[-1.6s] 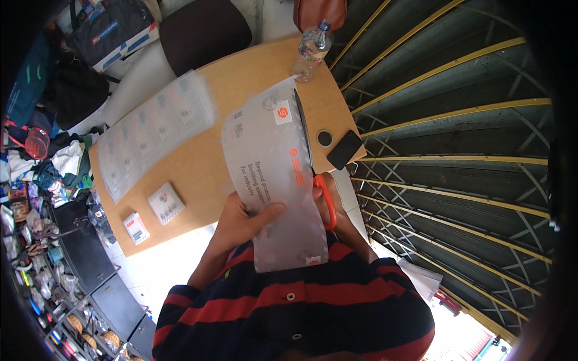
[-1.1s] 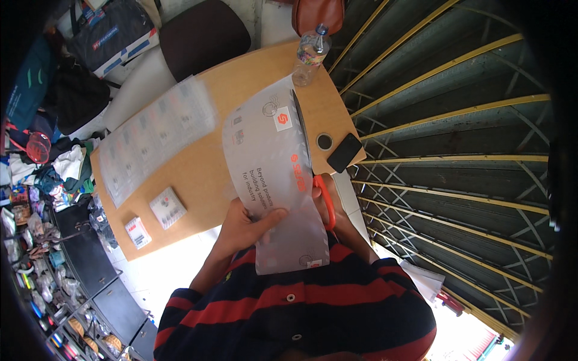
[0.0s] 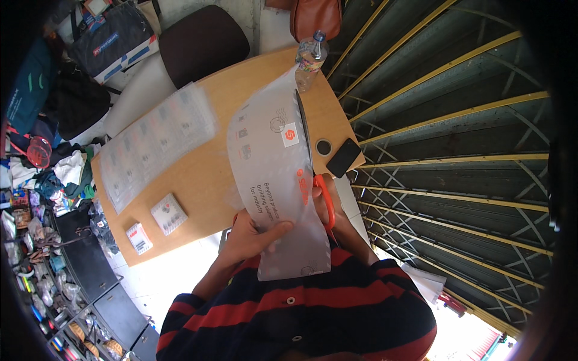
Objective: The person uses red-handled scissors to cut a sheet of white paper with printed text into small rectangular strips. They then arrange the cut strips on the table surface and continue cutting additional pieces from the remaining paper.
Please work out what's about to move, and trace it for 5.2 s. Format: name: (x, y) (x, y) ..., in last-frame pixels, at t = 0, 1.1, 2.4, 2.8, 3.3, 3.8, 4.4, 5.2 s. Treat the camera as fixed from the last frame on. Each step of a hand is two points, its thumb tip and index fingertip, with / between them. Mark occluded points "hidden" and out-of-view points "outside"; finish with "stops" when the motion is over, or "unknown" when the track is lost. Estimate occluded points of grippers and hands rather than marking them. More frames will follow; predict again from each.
translucent printed sheet: (274, 167) (275, 159) (277, 126) (280, 128) (270, 147) (273, 147) (276, 151) (275, 152)
red-handled scissors: (315, 176) (320, 162) (325, 138) (329, 136) (316, 148) (319, 149) (319, 146) (312, 137)
left hand: (288, 225)/(288, 215) (291, 224)/(288, 219) (272, 194)/(274, 185) (270, 187)/(270, 187) (266, 204)/(267, 199) (270, 208)/(268, 207) (274, 212)/(276, 204) (277, 217)/(274, 216)
right hand: (311, 188)/(298, 189) (309, 168)/(302, 181) (324, 157)/(318, 172) (323, 147)/(319, 164) (315, 161)/(313, 181) (325, 167)/(316, 183) (315, 158)/(311, 178) (304, 145)/(300, 158)

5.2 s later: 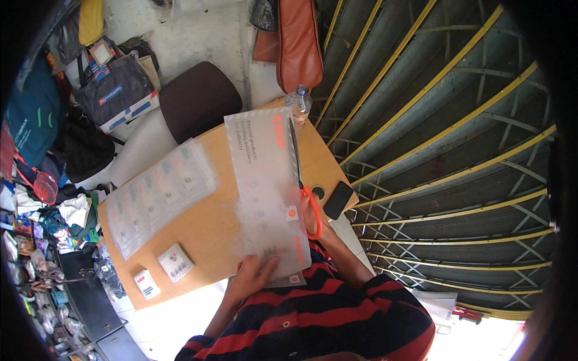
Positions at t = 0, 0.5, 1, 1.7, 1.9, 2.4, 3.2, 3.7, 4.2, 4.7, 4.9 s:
translucent printed sheet: (271, 203) (268, 207) (258, 240) (241, 244) (237, 252) (228, 249) (177, 211) (163, 204) stops
red-handled scissors: (303, 186) (293, 174) (263, 196) (260, 204) (261, 204) (252, 209) (249, 204) (278, 213) (265, 212) (269, 212) (271, 215)
left hand: (277, 260)/(275, 260) (276, 263)/(277, 257) (260, 256)/(265, 252) (236, 250)/(240, 248) (234, 252)/(237, 247) (227, 244)/(228, 236) (143, 202)/(137, 194) (137, 209)/(136, 206) (157, 218)/(157, 220) (261, 238)/(249, 220) (263, 234)/(250, 217)
right hand: (296, 194)/(294, 206) (289, 180)/(282, 192) (266, 194)/(261, 208) (260, 201)/(269, 219) (260, 204)/(270, 220) (249, 224)/(257, 227) (249, 221)/(256, 222) (281, 223)/(283, 233) (270, 224)/(274, 231) (274, 217)/(284, 232) (275, 219)/(286, 234)

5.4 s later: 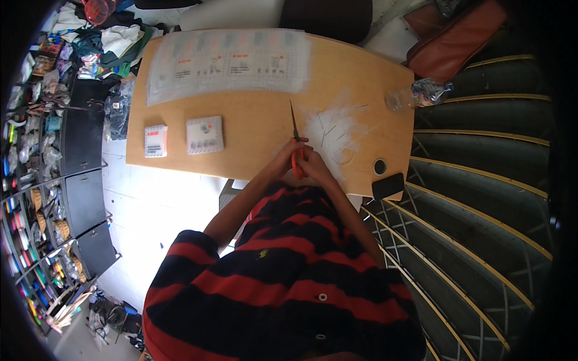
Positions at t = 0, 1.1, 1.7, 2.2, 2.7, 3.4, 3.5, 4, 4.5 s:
red-handled scissors: (296, 142) (247, 100) (250, 106) stops
left hand: (300, 142)/(308, 141) (252, 107)/(238, 100) (312, 121)/(314, 112) unknown
right hand: (295, 153)/(295, 153) (397, 154)/(388, 148) (451, 190)/(450, 169) (379, 172)/(374, 171) (383, 176)/(392, 174) (376, 181)/(396, 167) (378, 183)/(395, 167) (383, 181)/(395, 165) (394, 180)/(391, 169)

